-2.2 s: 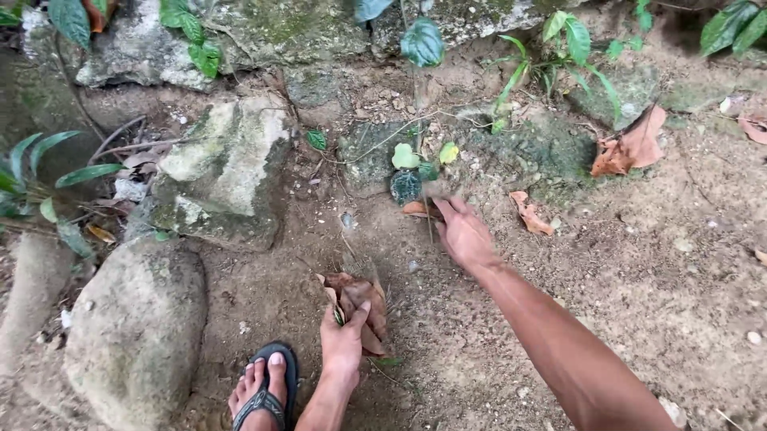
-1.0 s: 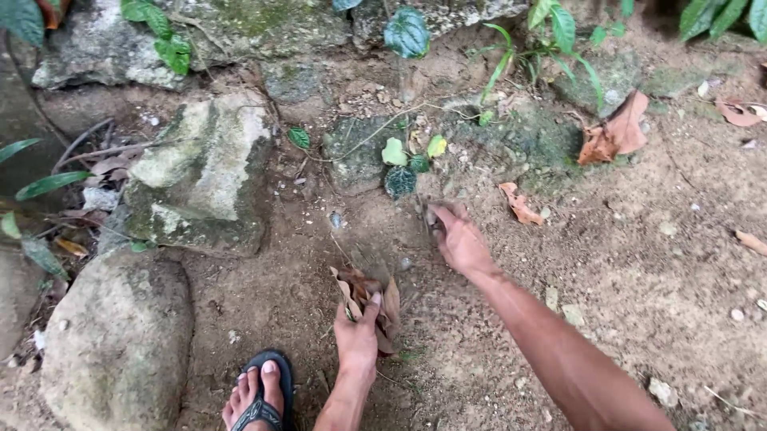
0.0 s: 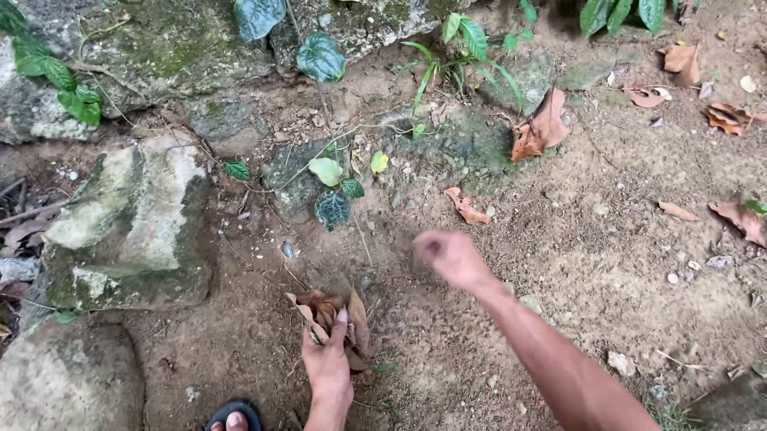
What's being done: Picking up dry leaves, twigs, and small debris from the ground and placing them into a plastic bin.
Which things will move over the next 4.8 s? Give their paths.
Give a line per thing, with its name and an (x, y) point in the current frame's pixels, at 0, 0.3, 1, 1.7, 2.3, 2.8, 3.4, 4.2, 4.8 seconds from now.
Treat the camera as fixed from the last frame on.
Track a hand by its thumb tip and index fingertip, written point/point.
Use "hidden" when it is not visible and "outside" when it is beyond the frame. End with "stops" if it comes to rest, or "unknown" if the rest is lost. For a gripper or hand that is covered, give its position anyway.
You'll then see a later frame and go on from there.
bundle of dry leaves and weeds: (332, 321) (329, 308) (311, 315) (343, 297) (413, 280) (446, 260) (360, 198) (404, 169) (402, 163)
left hand: (343, 316)/(332, 306) (341, 305)/(330, 294) (323, 312)/(310, 301) (357, 301)/(345, 294) (435, 283)/(414, 271) (452, 251)/(438, 242) (362, 185)/(348, 179) (417, 162)/(385, 150) (416, 156)/(386, 152)
right hand: (424, 255)/(411, 240) (466, 218)/(467, 207) (390, 170)/(381, 173) (373, 289)/(374, 296) (446, 302)/(442, 271) (511, 268)/(518, 247) (435, 133)/(436, 139) (486, 91)/(483, 80) (425, 135)/(425, 151)

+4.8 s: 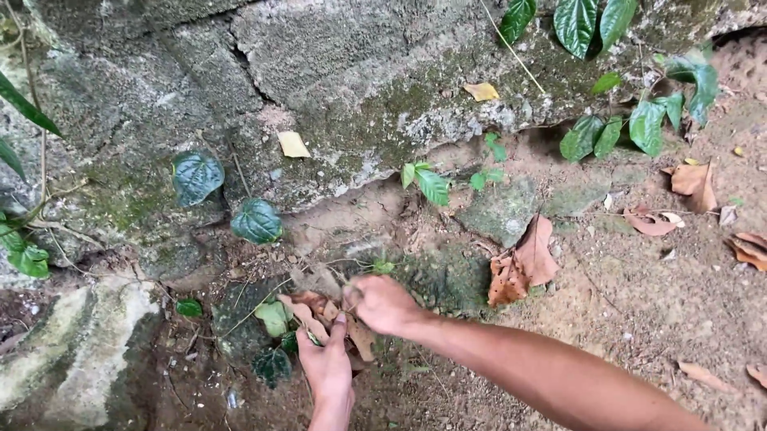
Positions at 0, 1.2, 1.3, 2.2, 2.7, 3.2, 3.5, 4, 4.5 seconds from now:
bundle of dry leaves and weeds: (326, 318) (319, 327) (321, 324) (298, 301) (307, 309) (352, 299) (362, 297) (369, 315) (371, 319)
long-bladed grass weed: hidden (364, 348) (371, 345) (343, 339) (346, 344) (383, 347) (390, 342) (396, 353) (397, 355)
broad-leaved green weed: (428, 183) (406, 257) (412, 291) (289, 286) (304, 295) (376, 283) (384, 299) (395, 321) (399, 323)
small green seedling: (489, 165) (489, 165) (489, 165) (489, 165) (489, 165) (489, 165) (489, 165) (502, 163) (503, 147)
left hand: (339, 314)/(312, 303) (325, 315)/(310, 303) (333, 312)/(317, 302) (307, 297)/(280, 283) (318, 307)/(302, 291) (362, 295)/(344, 273) (374, 293)/(365, 282) (379, 323)/(365, 301) (382, 321)/(366, 304)
right hand: (351, 289)/(355, 302) (400, 265)/(405, 267) (413, 302)/(395, 299) (287, 200)/(280, 184) (282, 140)/(279, 136) (401, 295)/(397, 292) (420, 260)/(405, 253) (478, 191)/(479, 185) (496, 172)/(491, 171)

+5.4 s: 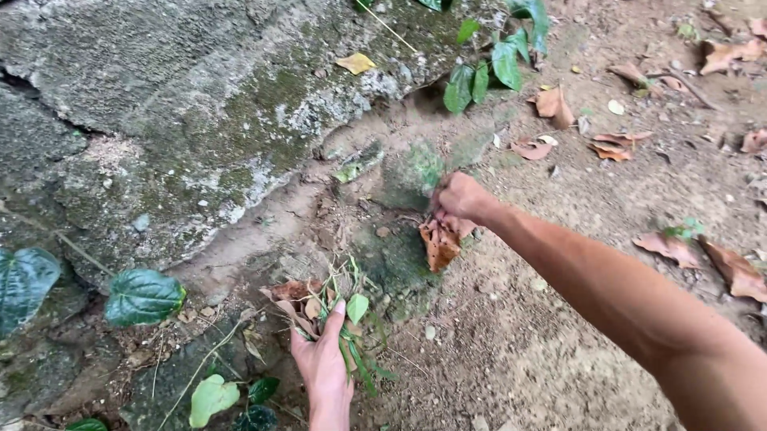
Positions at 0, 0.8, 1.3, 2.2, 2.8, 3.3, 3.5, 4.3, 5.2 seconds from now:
bundle of dry leaves and weeds: (321, 311) (367, 318) (369, 320) (368, 326) (341, 349) (347, 351) (352, 346) (351, 350) (347, 366)
long-bladed grass weed: (362, 359) (413, 372) (412, 377) (407, 381) (395, 406) (394, 414) (398, 410) (399, 417) outside
small green seedling: (424, 171) (376, 296) (371, 305) (357, 312) (328, 344) (338, 345) (344, 340) (343, 348) (336, 368)
crumpled orange dry leaf: (439, 244) (439, 244) (439, 244) (383, 293) (364, 334) (375, 338) (380, 335) (380, 339) (377, 350)
left hand: (340, 306)/(321, 291) (388, 312)/(357, 300) (384, 314)/(364, 301) (371, 322)/(347, 313) (357, 343)/(330, 334) (366, 347)/(340, 336) (371, 345)/(350, 336) (372, 351)/(352, 341) (363, 368)/(332, 354)
right hand: (436, 194)/(434, 205) (396, 317)/(394, 327) (411, 304)/(405, 308) (393, 297)/(391, 302) (372, 265)/(356, 248) (378, 247)/(377, 242) (367, 248)/(367, 235) (411, 229)/(409, 220) (357, 218)/(369, 211)

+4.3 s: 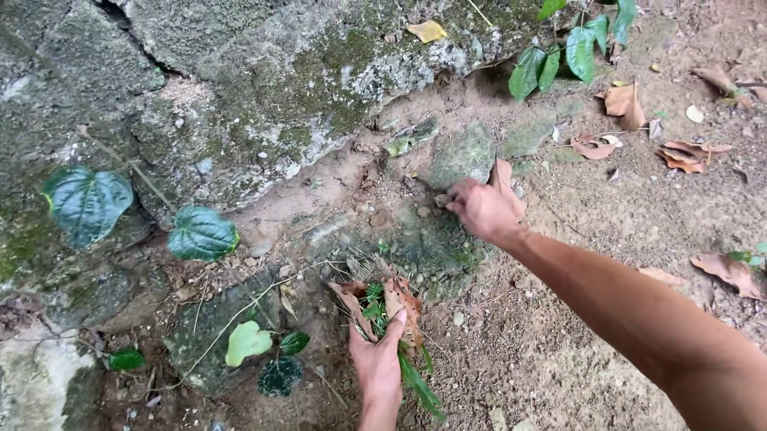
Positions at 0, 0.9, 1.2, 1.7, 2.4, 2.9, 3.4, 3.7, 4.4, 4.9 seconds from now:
bundle of dry leaves and weeds: (380, 310) (378, 323) (383, 323) (396, 335) (405, 324) (408, 295) (394, 315) (395, 307) (495, 136) (725, 204)
long-bladed grass weed: (418, 381) (409, 397) (411, 393) (420, 408) (430, 406) (443, 377) (440, 397) (444, 394) (543, 222) (764, 295)
small green seedling: (374, 306) (366, 323) (370, 320) (383, 335) (390, 325) (396, 292) (393, 307) (396, 298) (538, 109) outside
crumpled orange dry leaf: (404, 306) (389, 319) (392, 318) (403, 342) (412, 331) (425, 302) (431, 314) (442, 309) (603, 141) outside
large pinkish-brown dry leaf: (506, 186) (506, 186) (506, 186) (506, 186) (506, 186) (506, 186) (504, 199) (505, 192) (626, 221) (737, 247)
left hand: (400, 314)/(382, 302) (389, 329)/(359, 311) (395, 327)/(366, 305) (408, 348)/(386, 334) (418, 339)/(393, 317) (425, 307)/(395, 287) (422, 318)/(395, 298) (428, 316)/(401, 299) (569, 140)/(532, 106) outside
right hand: (454, 203)/(453, 195) (401, 183)/(414, 179) (370, 223)/(369, 227) (271, 303)/(274, 286) (348, 249)/(351, 246) (441, 235)/(436, 240) (514, 205)/(525, 209) (511, 194)/(526, 204) (499, 163)/(496, 169) (730, 241)/(720, 247)

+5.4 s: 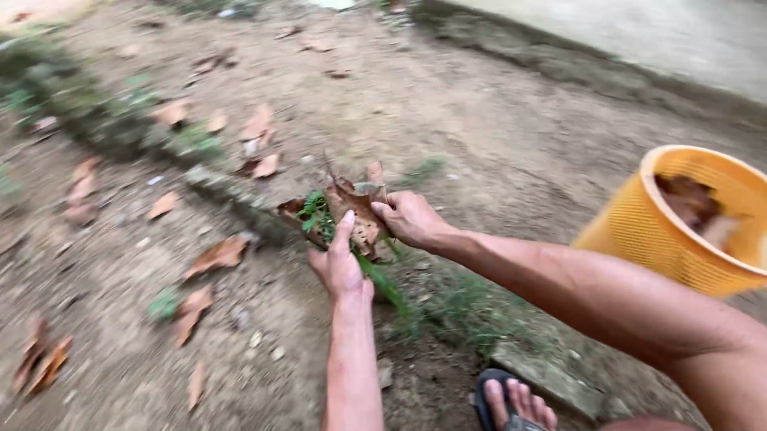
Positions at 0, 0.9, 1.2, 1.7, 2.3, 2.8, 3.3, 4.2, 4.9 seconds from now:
bundle of dry leaves and weeds: (336, 218) (679, 165) (614, 217) (611, 233) (395, 126) (395, 126) (395, 126) hidden hidden
orange plastic bin: (677, 227) (677, 227) (677, 227) (634, 211) (501, 100) (433, 124) (371, 144) (193, 195) (193, 195)
lobed brown dry leaf: (192, 314) (192, 314) (192, 314) (192, 314) (192, 314) (192, 314) (192, 314) (192, 314) (217, 316)
left hand: (348, 215)/(325, 204) (655, 154)/(684, 118) (605, 207)/(604, 208) (599, 236)/(604, 196) (473, 100)/(463, 69) (301, 246)/(294, 224) (202, 334)/(197, 317) (203, 363)/(200, 362) (185, 349)/(183, 354)
right hand: (375, 204)/(379, 213) (666, 184)/(663, 188) (635, 218)/(648, 225) (649, 286)/(632, 273) (492, 156)/(486, 152) (413, 184)/(419, 167) (378, 187)/(380, 160) (201, 310)/(202, 291) (205, 290)/(208, 293)

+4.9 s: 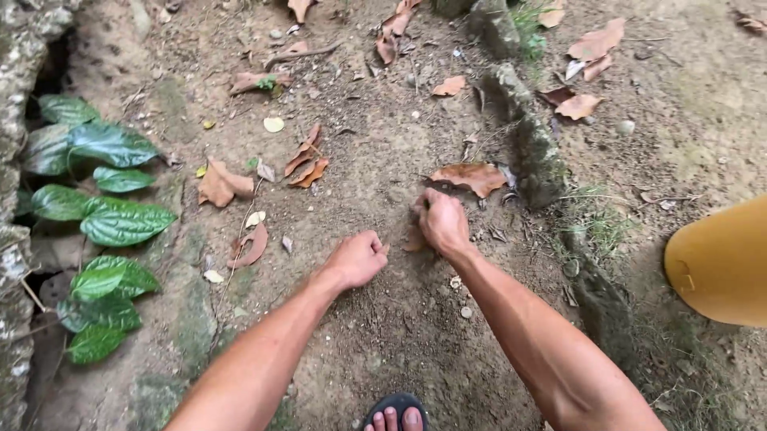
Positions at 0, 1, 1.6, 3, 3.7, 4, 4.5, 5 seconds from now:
lobed brown dry leaf: (416, 237) (408, 236) (417, 244) (412, 269) (412, 267) (411, 266) (449, 266) (478, 247)
left hand: (383, 256)/(378, 258) (391, 235)/(392, 250) (420, 246)/(400, 236) (429, 240)/(421, 246) (422, 243)/(425, 245) (423, 240)/(425, 244) (454, 237)/(452, 243) (483, 247)/(477, 248)
right hand: (424, 207)/(422, 209) (390, 255)/(388, 247) (451, 257)/(455, 251) (419, 272)/(421, 254) (490, 253)/(491, 253) (466, 283)/(463, 275) (456, 259)/(461, 259) (571, 288)/(571, 281)

